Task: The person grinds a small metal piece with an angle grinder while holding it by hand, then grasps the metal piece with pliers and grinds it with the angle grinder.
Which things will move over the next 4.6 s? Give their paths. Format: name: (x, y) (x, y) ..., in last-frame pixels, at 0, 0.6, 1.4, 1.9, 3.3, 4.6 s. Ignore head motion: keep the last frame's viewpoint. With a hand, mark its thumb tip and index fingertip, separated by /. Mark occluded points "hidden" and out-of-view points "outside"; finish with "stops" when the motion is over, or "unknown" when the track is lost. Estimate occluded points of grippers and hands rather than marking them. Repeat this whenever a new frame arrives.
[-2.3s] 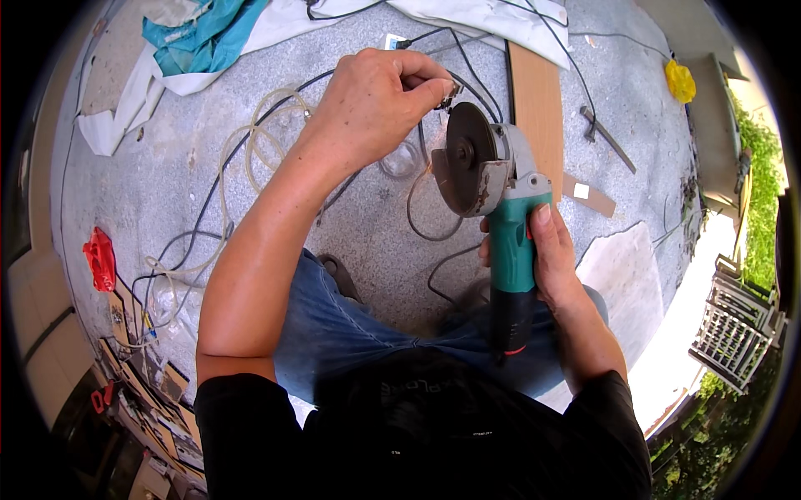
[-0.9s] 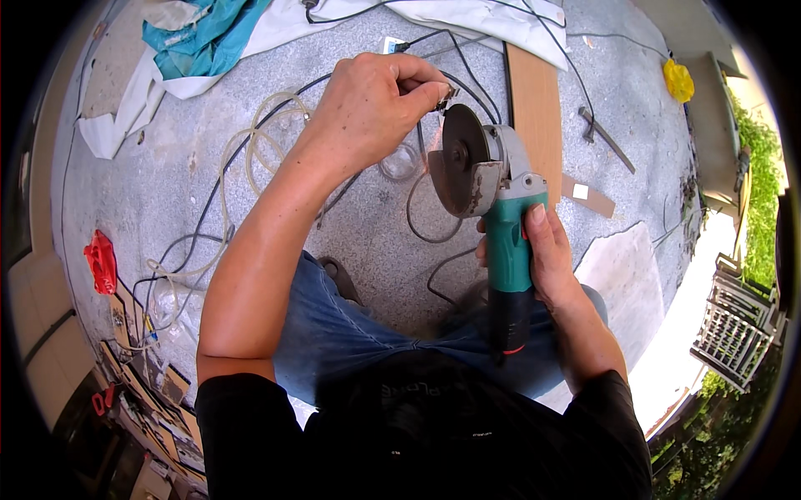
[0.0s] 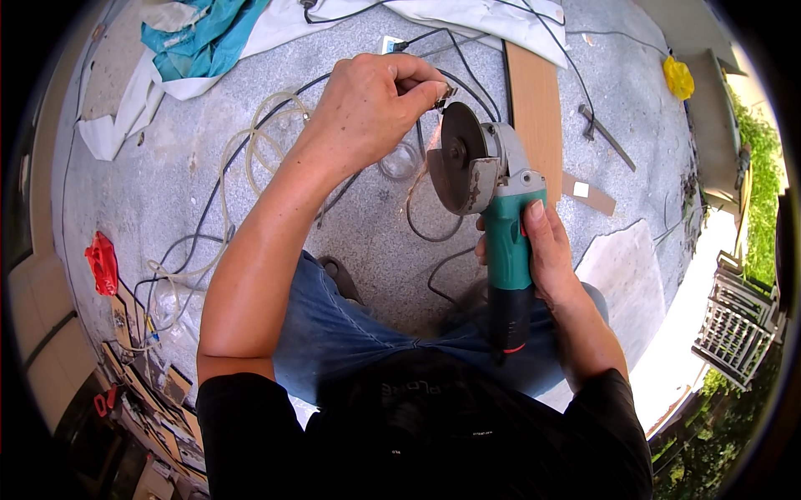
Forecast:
small metal bracket: (446, 96) (444, 96) (433, 79) (434, 80) (438, 82) (441, 86)
left hand: (435, 90)/(425, 84) (435, 90)/(424, 85) (422, 69)/(418, 66) (424, 67)/(425, 72) (427, 67)/(429, 79) (430, 71)/(433, 83)
right hand: (531, 199)/(499, 188) (537, 198)/(496, 195) (540, 198)/(494, 197) (544, 205)/(500, 192) (540, 207)/(501, 187) (531, 210)/(516, 166)

